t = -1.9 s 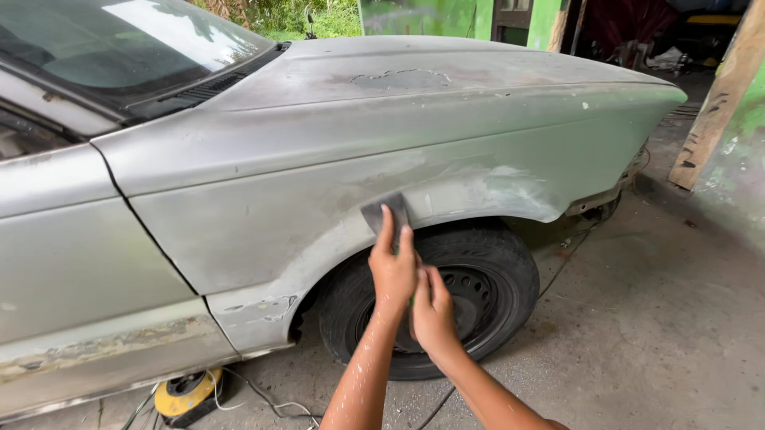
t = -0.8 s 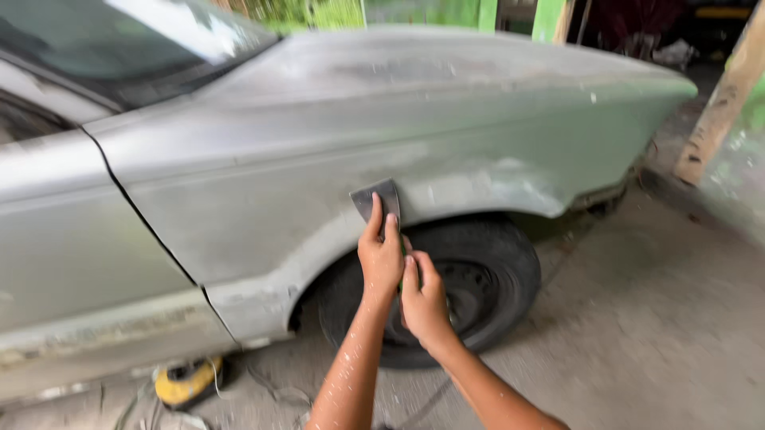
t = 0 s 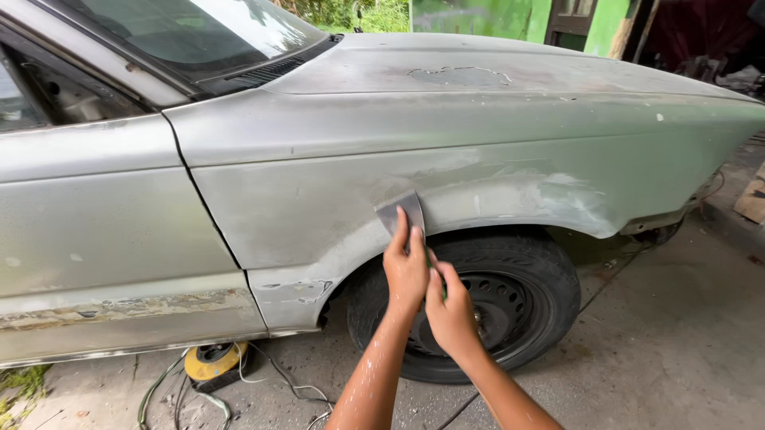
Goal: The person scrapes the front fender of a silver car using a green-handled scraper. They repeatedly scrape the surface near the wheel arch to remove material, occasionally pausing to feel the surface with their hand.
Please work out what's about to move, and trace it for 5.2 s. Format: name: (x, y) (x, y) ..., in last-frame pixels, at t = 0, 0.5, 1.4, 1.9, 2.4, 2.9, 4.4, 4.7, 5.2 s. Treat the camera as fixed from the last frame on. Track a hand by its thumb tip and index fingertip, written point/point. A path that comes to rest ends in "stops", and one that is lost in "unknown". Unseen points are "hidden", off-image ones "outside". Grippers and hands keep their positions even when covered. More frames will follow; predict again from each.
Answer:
green-handled metal scraper: (422, 245) (417, 259) (407, 253) (398, 268) (379, 274) (378, 283) (382, 280) (379, 277) (390, 284)
left hand: (415, 231)/(401, 206) (410, 244)/(396, 226) (398, 236)/(385, 213) (396, 251)/(383, 230) (370, 256)/(361, 239) (368, 265)/(362, 249) (376, 260)/(363, 243) (372, 254)/(360, 237) (381, 263)/(366, 247)
right hand: (434, 273)/(426, 263) (433, 284)/(430, 282) (425, 278)/(417, 272) (414, 290)/(407, 287) (394, 296)/(389, 291) (385, 309)/(382, 297) (396, 299)/(384, 297) (392, 296)/(382, 292) (407, 302)/(397, 300)

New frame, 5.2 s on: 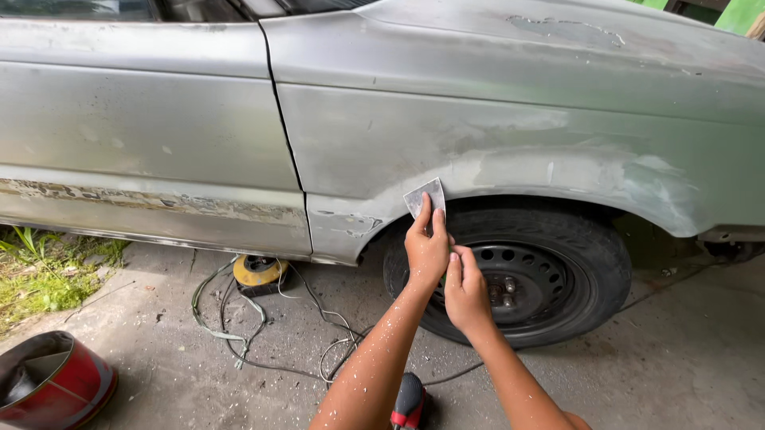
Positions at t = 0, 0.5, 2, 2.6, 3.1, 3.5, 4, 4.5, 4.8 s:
green-handled metal scraper: (443, 233) (444, 225) (459, 231) (455, 223) (459, 220) (462, 221) (459, 220) (456, 216) (459, 222)
left hand: (440, 211)/(427, 194) (444, 205)/(433, 186) (467, 204)/(456, 187) (455, 195)/(448, 180) (458, 190)/(450, 176) (461, 197)/(451, 181) (460, 196)/(451, 180) (461, 192)/(453, 175) (459, 198)/(451, 181)
right hand: (457, 253)/(447, 249) (455, 247)/(446, 244) (472, 247)/(459, 249) (464, 241)/(455, 247) (470, 237)/(459, 244) (477, 238)/(468, 242) (468, 240)/(459, 246) (467, 232)/(455, 240) (469, 240)/(459, 245)

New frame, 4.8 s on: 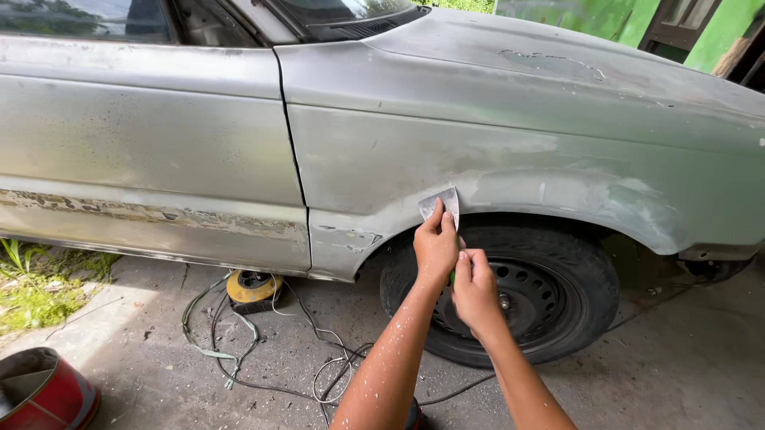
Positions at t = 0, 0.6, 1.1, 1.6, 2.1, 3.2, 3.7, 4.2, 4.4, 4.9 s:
green-handled metal scraper: (454, 239) (449, 234) (439, 244) (433, 243) (429, 243) (429, 246) (423, 241) (422, 241) (425, 244) (424, 250)
left hand: (455, 216)/(447, 200) (445, 213)/(438, 197) (432, 225)/(424, 206) (427, 222)/(423, 203) (425, 222)/(421, 204) (423, 228)/(417, 211) (421, 218)/(414, 201) (415, 219)/(410, 202) (419, 220)/(418, 203) (413, 227)/(408, 209)
right hand: (464, 256)/(454, 261) (463, 256)/(453, 257) (450, 267)/(445, 264) (441, 266)/(440, 265) (438, 263)/(434, 262) (438, 267)/(434, 269) (432, 261)/(427, 261) (427, 265)/(429, 264) stops

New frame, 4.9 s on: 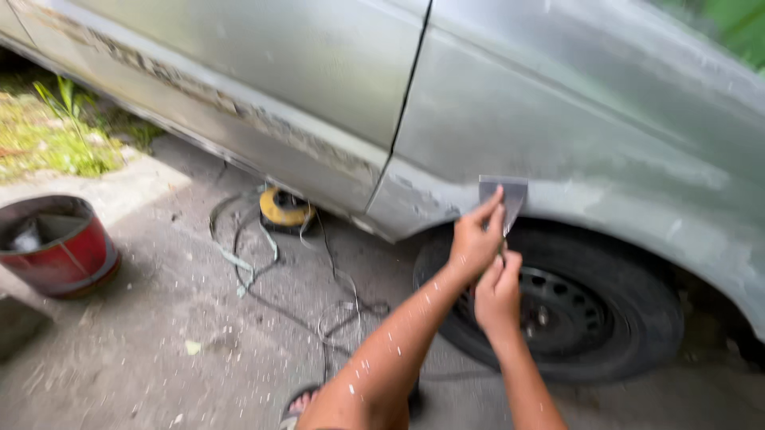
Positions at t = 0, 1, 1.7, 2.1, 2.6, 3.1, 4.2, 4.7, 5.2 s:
green-handled metal scraper: (502, 236) (553, 215) (560, 214) (565, 212) (570, 212) (544, 240) (586, 242) (555, 226) (558, 227)
left hand: (502, 208)/(502, 187) (464, 232)/(472, 193) (465, 237)/(469, 191) (467, 238)/(469, 191) (474, 237)/(481, 194) (499, 250)/(482, 185) (563, 283)/(570, 221) (558, 249)/(534, 207) (557, 255)/(526, 209)
right hand: (499, 260)/(497, 252) (581, 214)/(596, 212) (586, 216)/(611, 213) (596, 211)/(619, 211) (599, 213)/(622, 216) (546, 248)/(567, 242) (645, 262)/(644, 270) (595, 239)/(606, 250) (591, 241)/(605, 250)

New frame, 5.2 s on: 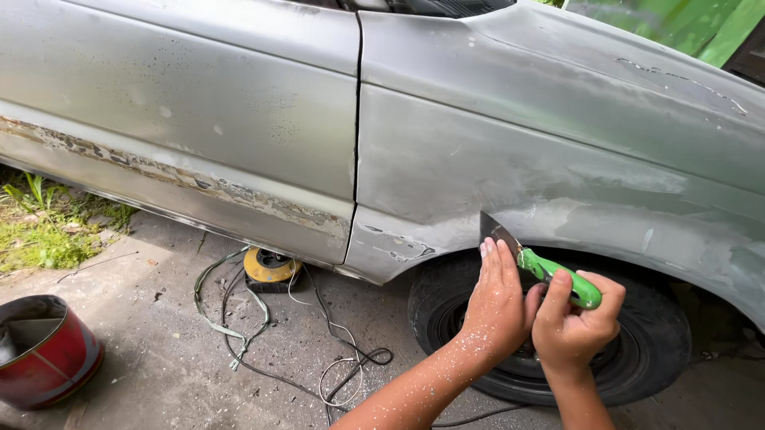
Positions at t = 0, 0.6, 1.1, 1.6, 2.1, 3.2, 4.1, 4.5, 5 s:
green-handled metal scraper: (534, 262) (558, 256) (515, 213) (484, 192) (468, 194) (445, 197) (435, 206) (438, 213) (474, 219)
left hand: (540, 288)/(501, 245) (546, 287)/(528, 238) (442, 273)/(414, 217) (448, 279)/(419, 222) (465, 284)/(440, 226) (451, 284)/(426, 226) (450, 288)/(426, 228) (450, 283)/(424, 225) (446, 282)/(421, 225)
right hand: (567, 273)/(582, 279) (670, 259)/(618, 273) (550, 179)/(559, 218) (495, 161)/(509, 201) (484, 166)/(499, 207) (469, 180)/(491, 214) (460, 182)/(486, 213) (461, 175)/(479, 213) (528, 189)/(530, 210)

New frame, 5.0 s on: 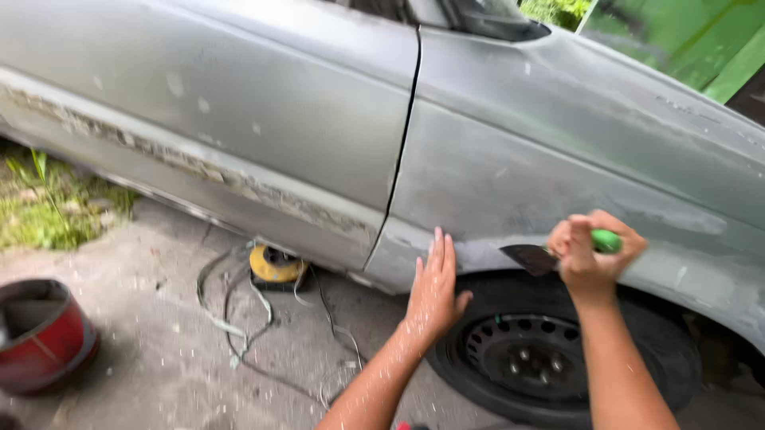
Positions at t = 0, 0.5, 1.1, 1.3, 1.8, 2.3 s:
green-handled metal scraper: (558, 251) (489, 338) (617, 338) (555, 382) (547, 401) (547, 401)
left hand: (468, 297)/(447, 238) (448, 283)/(436, 243) (526, 379)/(526, 304) (484, 405)/(493, 372) outside/(388, 426) outside/(405, 425)
right hand: (577, 215)/(574, 235) (458, 325)/(467, 343) (586, 319)/(598, 311) (531, 362)/(534, 351) outside outside

